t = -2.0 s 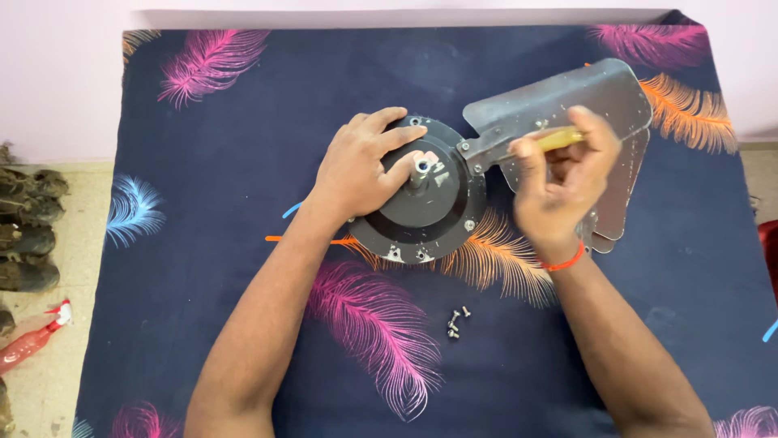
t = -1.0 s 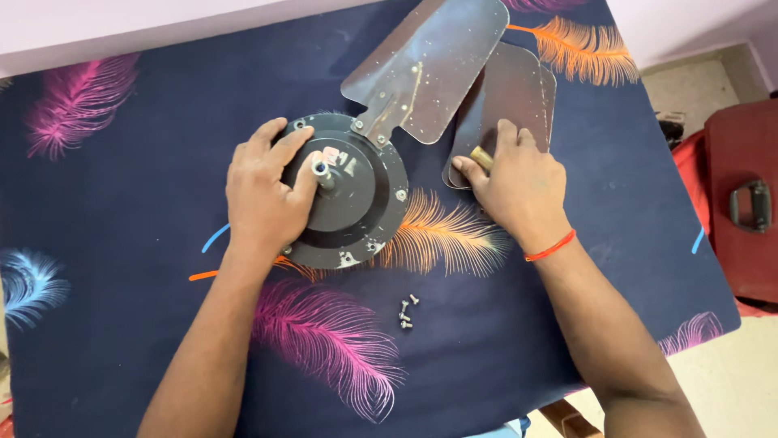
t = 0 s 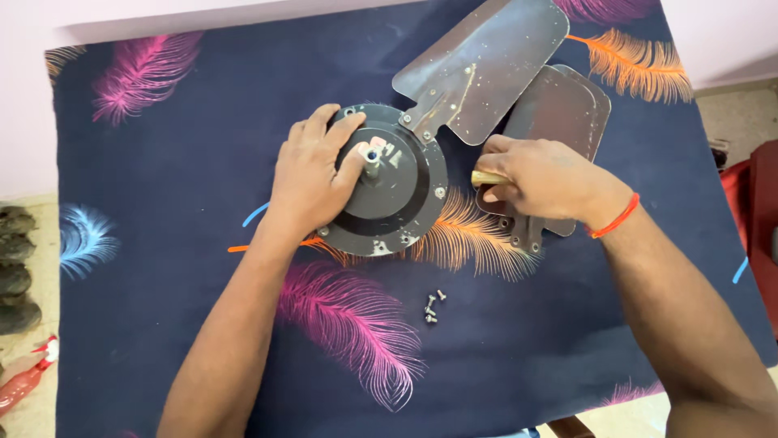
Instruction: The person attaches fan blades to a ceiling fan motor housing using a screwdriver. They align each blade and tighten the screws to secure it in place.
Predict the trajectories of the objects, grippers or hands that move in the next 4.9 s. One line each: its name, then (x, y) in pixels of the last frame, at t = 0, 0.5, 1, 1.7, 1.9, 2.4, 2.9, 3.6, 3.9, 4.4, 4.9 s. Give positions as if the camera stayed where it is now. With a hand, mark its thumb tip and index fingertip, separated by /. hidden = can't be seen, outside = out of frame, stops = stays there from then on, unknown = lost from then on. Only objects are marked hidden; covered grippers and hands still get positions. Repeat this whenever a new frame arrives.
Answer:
yellow-handled screwdriver: (489, 178) (477, 167) (452, 161) (432, 104) (495, 142) (530, 242) (516, 231) (475, 158) (528, 154) (472, 167) (439, 186)
black fan motor housing with attached blade: (373, 180) (374, 187) (371, 195) (373, 198) (371, 198) (381, 193) (377, 192) (378, 197) (376, 194) (378, 200) (379, 192)
brown metal fan blade: (557, 128) (547, 141) (547, 141) (547, 141) (547, 141) (537, 142) (529, 134) (512, 101) (513, 101) (505, 93) (478, 91)
left hand: (360, 153)/(358, 117) (353, 178)/(329, 140) (350, 206)/(319, 165) (378, 270)/(321, 197) (402, 232)/(342, 139) (413, 207)/(371, 131) (414, 204)/(363, 131) (413, 213)/(372, 136) (411, 213)/(370, 135) (389, 227)/(372, 136) (413, 128)/(395, 122)
right hand: (493, 200)/(485, 184) (463, 192)/(461, 165) (434, 181)/(426, 148) (412, 125)/(411, 107) (477, 171)/(470, 147) (517, 252)/(513, 221) (511, 245)/(501, 206) (454, 175)/(459, 156) (489, 189)/(524, 149) (467, 150)/(468, 131) (449, 174)/(429, 146)

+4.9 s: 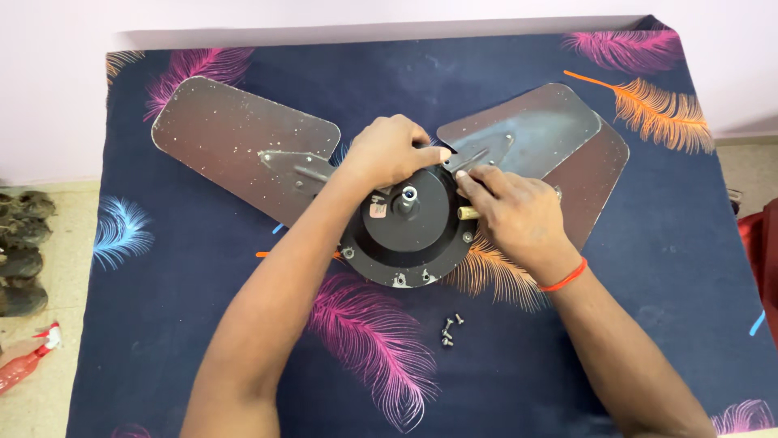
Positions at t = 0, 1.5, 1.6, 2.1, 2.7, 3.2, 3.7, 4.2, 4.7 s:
yellow-handled screwdriver: (468, 213) (486, 171) (486, 171) (480, 160) (470, 150) (472, 151) (468, 151) (472, 151) (476, 148)
brown metal fan blade: (525, 134) (514, 121) stops
small silver screw: (459, 319) (451, 156) (451, 156) (450, 155) (444, 154) stops
right hand: (478, 203)/(462, 175) (477, 174)/(459, 151) (477, 176)/(460, 153) (459, 158)/(456, 147) (459, 162)/(448, 150) (447, 159)/(450, 151) stops

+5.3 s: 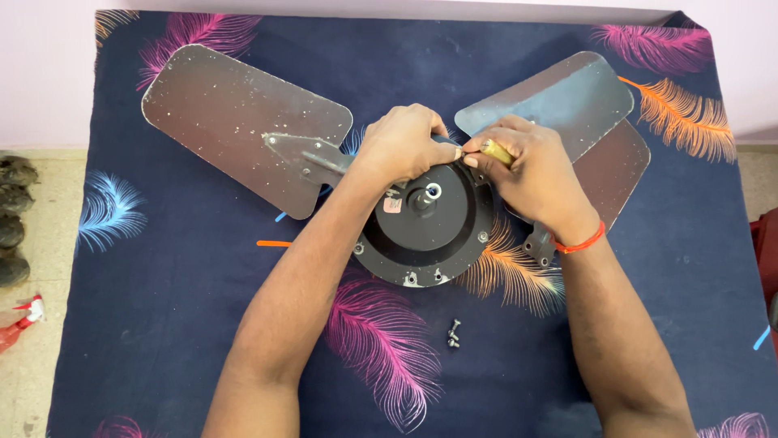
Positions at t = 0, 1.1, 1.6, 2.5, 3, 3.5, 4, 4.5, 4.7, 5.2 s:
yellow-handled screwdriver: (497, 151) (533, 111) (523, 117) (509, 126) (504, 127) (507, 125) (508, 125) (510, 127) (517, 128) (510, 117)
brown metal fan blade: (550, 107) (562, 106) (561, 106) (561, 104) (561, 105) (562, 108) (563, 107) (565, 106) (564, 106) (570, 113)
right hand: (467, 160)/(467, 149) (522, 119)/(559, 77) (506, 124)/(546, 88) (498, 129)/(533, 108) (502, 137)/(525, 120) (501, 134)/(532, 111) (502, 131)/(530, 108) (496, 132)/(528, 116) (499, 127)/(537, 107) (499, 120)/(530, 105)

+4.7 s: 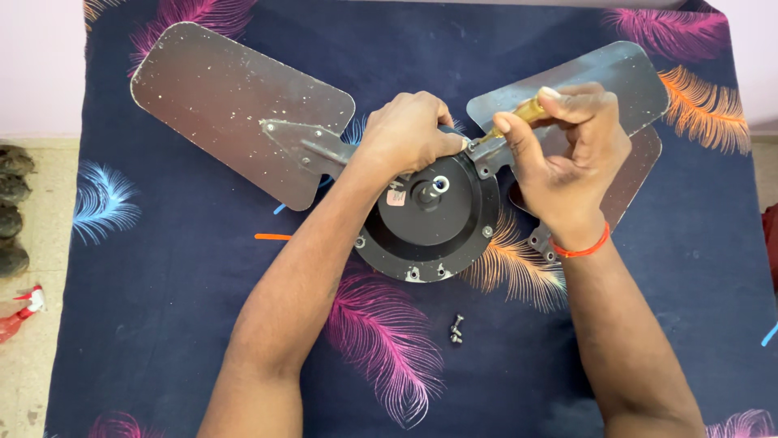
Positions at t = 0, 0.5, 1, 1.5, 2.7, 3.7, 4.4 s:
yellow-handled screwdriver: (523, 116) (515, 104) (516, 103) (519, 106) (518, 103) (581, 107) (523, 183)
right hand: (504, 115)/(545, 93) (503, 108)/(537, 92) (492, 107)/(529, 69) (489, 114)/(532, 63) (495, 106)/(535, 65) (556, 122)/(614, 65) (513, 188)/(496, 153)

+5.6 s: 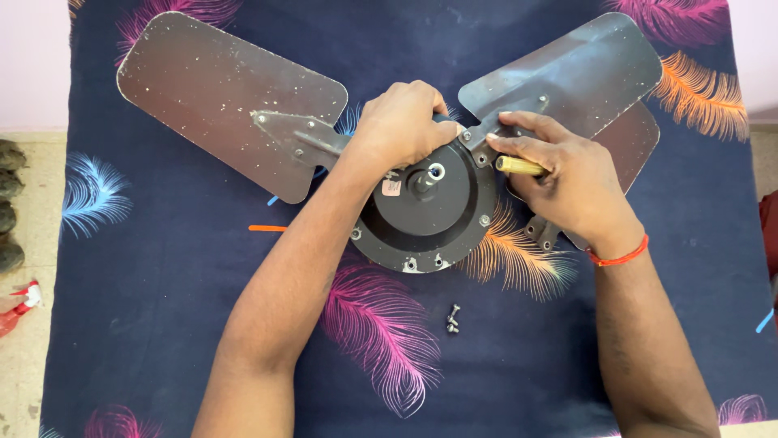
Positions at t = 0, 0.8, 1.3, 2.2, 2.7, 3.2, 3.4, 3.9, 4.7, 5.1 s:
yellow-handled screwdriver: (520, 167) (468, 312) (468, 314) (501, 168) (497, 168) (513, 163) (507, 163) (504, 167) (569, 113) (563, 126)
small silver screw: (455, 309) hidden hidden hidden hidden (484, 158) (484, 158) (486, 158) (488, 158) (478, 159)
right hand: (513, 175)/(494, 140) (478, 315)/(451, 304) (477, 320)/(458, 311) (507, 170)/(485, 150) (499, 172)/(484, 150) (486, 170)/(491, 140) (489, 168)/(489, 149) (495, 174)/(489, 143) (553, 140)/(621, 93) (547, 129)/(603, 104)

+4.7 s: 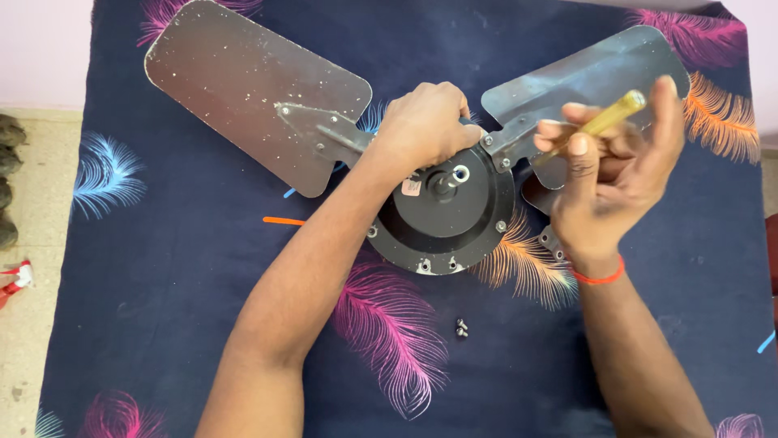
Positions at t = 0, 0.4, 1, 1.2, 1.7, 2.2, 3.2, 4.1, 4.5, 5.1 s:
yellow-handled screwdriver: (598, 123) (592, 135) (587, 135) (583, 132) (568, 141) (564, 143) (566, 139) (563, 142) (569, 133) (562, 143)
right hand: (580, 148)/(651, 106) (574, 137)/(635, 116) (565, 138)/(623, 111) (556, 138)/(623, 114) (544, 151)/(605, 133) (550, 154)/(597, 129) (554, 147)/(602, 124) (547, 147)/(594, 125) (552, 146)/(610, 112) (542, 152)/(594, 136)

